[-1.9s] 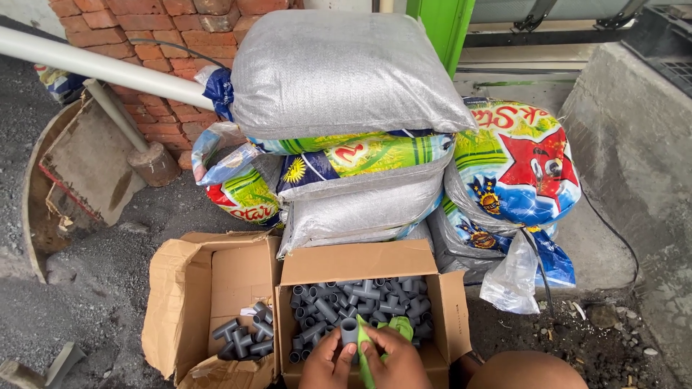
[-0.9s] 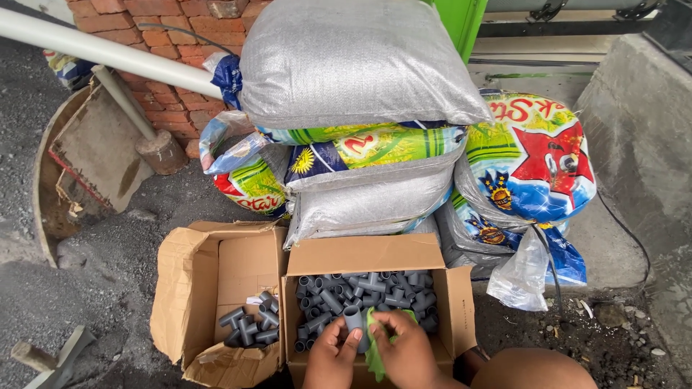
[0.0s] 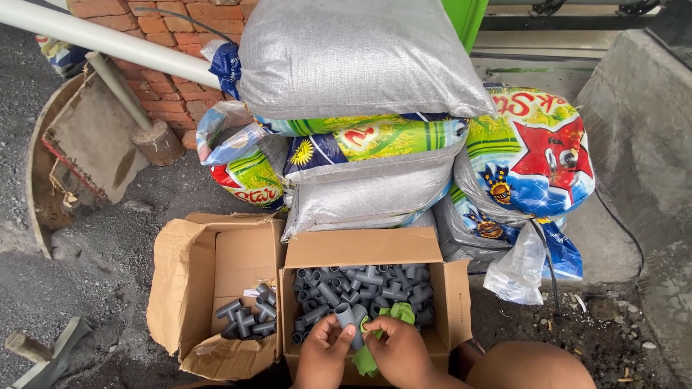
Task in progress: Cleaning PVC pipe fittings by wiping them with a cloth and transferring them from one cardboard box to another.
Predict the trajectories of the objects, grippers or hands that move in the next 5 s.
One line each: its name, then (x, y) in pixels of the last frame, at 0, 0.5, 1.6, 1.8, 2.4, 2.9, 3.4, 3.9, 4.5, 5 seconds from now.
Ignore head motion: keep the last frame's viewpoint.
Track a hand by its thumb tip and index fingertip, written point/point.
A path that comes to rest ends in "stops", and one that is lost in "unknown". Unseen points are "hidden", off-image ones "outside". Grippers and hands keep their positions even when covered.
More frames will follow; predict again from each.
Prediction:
grey PVC tee fitting: (349, 322) (352, 321) (251, 312) (252, 310) (263, 311) stops
grey PVC tee fitting: hidden hidden hidden hidden (328, 293) (331, 296) (348, 377) outside (353, 367) (355, 354)
left hand: (352, 327)/(352, 324) (354, 326)/(355, 311) (249, 315)/(246, 315) (257, 318)/(244, 316) (334, 296)/(322, 279) (338, 291)/(331, 295) (369, 338)/(350, 359) (359, 347)/(353, 361) (343, 321)/(348, 338) (356, 331)/(354, 340)
right hand: (366, 334)/(363, 332) (372, 319)/(366, 310) (369, 303)/(369, 312) (368, 302)/(367, 308) (397, 297)/(397, 299) (389, 303)/(384, 303) (376, 367)/(375, 342) (364, 371)/(356, 354) (358, 362)/(348, 357) (363, 364)/(358, 335)

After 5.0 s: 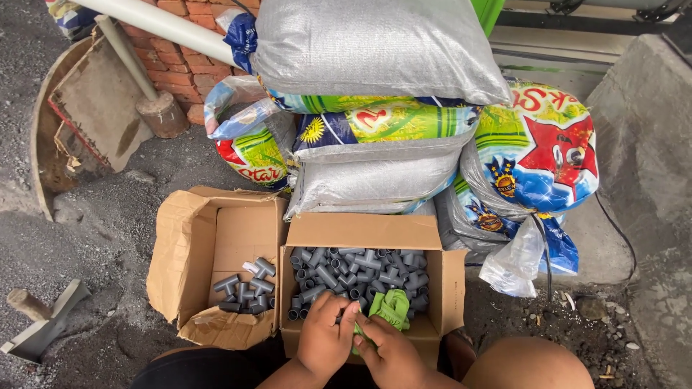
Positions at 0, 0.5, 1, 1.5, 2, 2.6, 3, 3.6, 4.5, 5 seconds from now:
green cloth: (387, 310) (388, 312) (387, 309) (388, 308) (381, 306) (375, 316) (377, 316) (381, 310) (375, 318) (376, 315)
grey PVC tee fitting: (351, 327) (356, 338) (361, 315) (367, 314) (360, 308) (358, 308) (358, 310) (357, 311) (362, 310) (362, 308)
left hand: (354, 306)/(351, 315) (351, 304)/(347, 316) (360, 316)/(357, 298) (363, 312)/(360, 312) (369, 317)/(360, 307) (365, 317)/(363, 297) (365, 320)/(362, 298) (368, 319)/(370, 298) (365, 321)/(367, 294) (366, 320)/(362, 293)
right hand: (358, 339)/(354, 312) (341, 359)/(355, 308) (358, 325)/(359, 306) (373, 310)/(376, 312) (371, 318)/(368, 295) (375, 316)/(367, 299) (374, 314)/(367, 297) (374, 315)/(364, 299) (385, 304)/(374, 293) (379, 303)/(371, 289)

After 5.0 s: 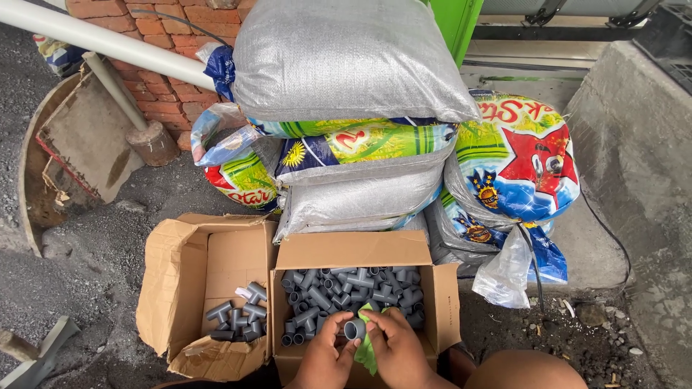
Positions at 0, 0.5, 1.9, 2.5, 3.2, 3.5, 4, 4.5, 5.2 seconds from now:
left hand: (358, 342)/(354, 314) (355, 338)/(352, 316) (355, 337)/(351, 318) (349, 322)/(343, 331) (348, 324)/(355, 345) (350, 325)/(357, 344) (347, 324)/(357, 344) (353, 326)/(357, 346) (357, 335)/(358, 330)
right hand: (371, 324)/(362, 310) (375, 320)/(366, 310) (377, 320)/(369, 307) (377, 330)/(365, 321) (355, 342)/(348, 335) (359, 337)/(353, 329) (355, 343)/(349, 325) (365, 333)/(359, 317) (362, 334)/(360, 325)

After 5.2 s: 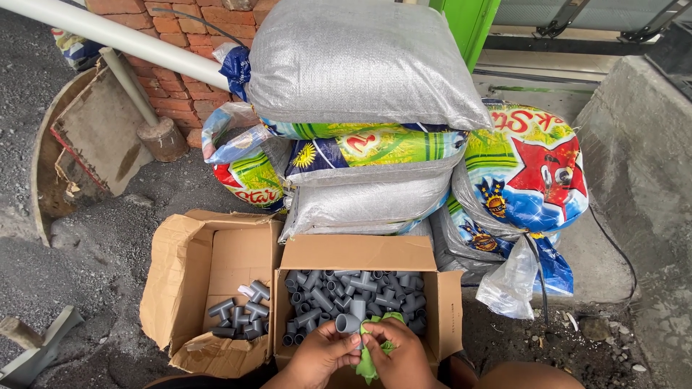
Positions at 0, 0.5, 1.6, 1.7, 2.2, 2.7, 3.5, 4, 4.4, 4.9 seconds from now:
grey PVC tee fitting: (351, 321) (354, 337) (356, 336) (354, 334) (356, 335) (351, 340) (353, 339) (354, 340) (352, 335) (356, 335)
left hand: (359, 337)/(361, 333) (354, 331)/(363, 320) (350, 330)/(353, 310) (350, 331)/(353, 310) (353, 329)/(359, 343) (347, 324)/(357, 349) (352, 335)/(360, 321) (359, 344)/(362, 338) (362, 346)/(360, 321) (362, 348)/(365, 322)
right hand: (365, 337)/(363, 328) (369, 335)/(364, 328) (376, 330)/(375, 320) (363, 346)/(359, 336) (363, 337)/(363, 330) (359, 348)/(356, 345) (367, 340)/(364, 333) (370, 335)/(366, 327) (365, 342)/(360, 336) (368, 337)/(363, 327)

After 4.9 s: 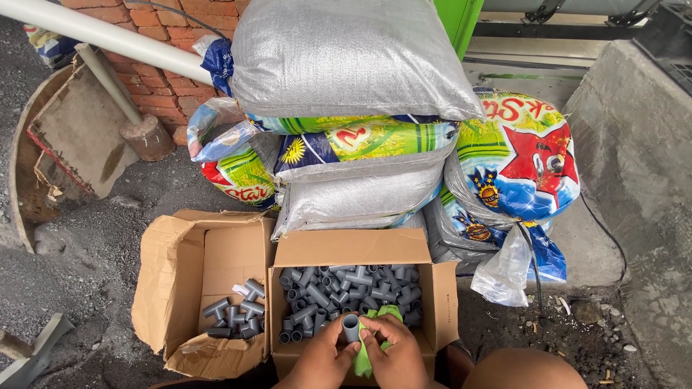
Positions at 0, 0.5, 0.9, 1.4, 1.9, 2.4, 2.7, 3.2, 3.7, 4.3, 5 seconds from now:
green cloth: (374, 334) (374, 330) (373, 329) (380, 321) (374, 331) (375, 333) (377, 329) (381, 323) (379, 327) (380, 325) (372, 334)
left hand: (358, 342)/(360, 316) (359, 339)/(355, 306) (359, 343)/(358, 319) (358, 336)/(350, 313) (348, 324)/(350, 314) (345, 321)/(349, 310) (339, 320)/(328, 299) (344, 325)/(332, 305) (346, 329)/(330, 308) (345, 329)/(331, 309) (351, 332)/(338, 309)
right hand: (364, 331)/(359, 321) (364, 328)/(361, 311) (366, 329)/(361, 314) (362, 337)/(357, 313) (366, 329)/(362, 311) (367, 336)/(356, 327) (354, 340)/(350, 328) (360, 339)/(349, 328) (357, 332)/(356, 328) (356, 333)/(357, 335) (368, 322)/(369, 324)

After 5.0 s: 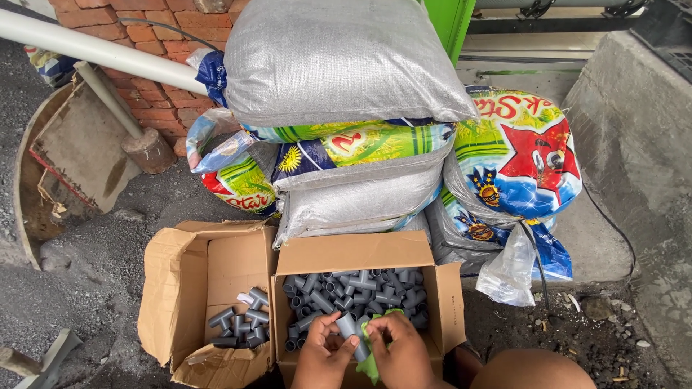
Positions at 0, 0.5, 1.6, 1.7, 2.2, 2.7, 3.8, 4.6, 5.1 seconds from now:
green cloth: (375, 340) (382, 330) (379, 334) (386, 329) (383, 329) (381, 333) (383, 328) (385, 325) (380, 328)
grey PVC tee fitting: (351, 334) (350, 336) (348, 336) (346, 335) (348, 334) (346, 334) (344, 328) (342, 327) (334, 318)
left hand: (355, 339)/(341, 316) (358, 343)/(347, 320) (352, 340)/(340, 318) (352, 341)/(339, 318) (353, 339)/(341, 318) (352, 337)/(339, 319) (347, 330)/(343, 318) (347, 329)/(340, 316) (333, 325)/(331, 313)
right hand: (371, 329)/(372, 331) (363, 341)/(360, 335) (366, 334)/(364, 325) (361, 345)/(358, 339) (363, 338)/(359, 330) (364, 340)/(353, 333) (357, 342)/(349, 328) (339, 355)/(350, 310) (343, 360)/(338, 326)

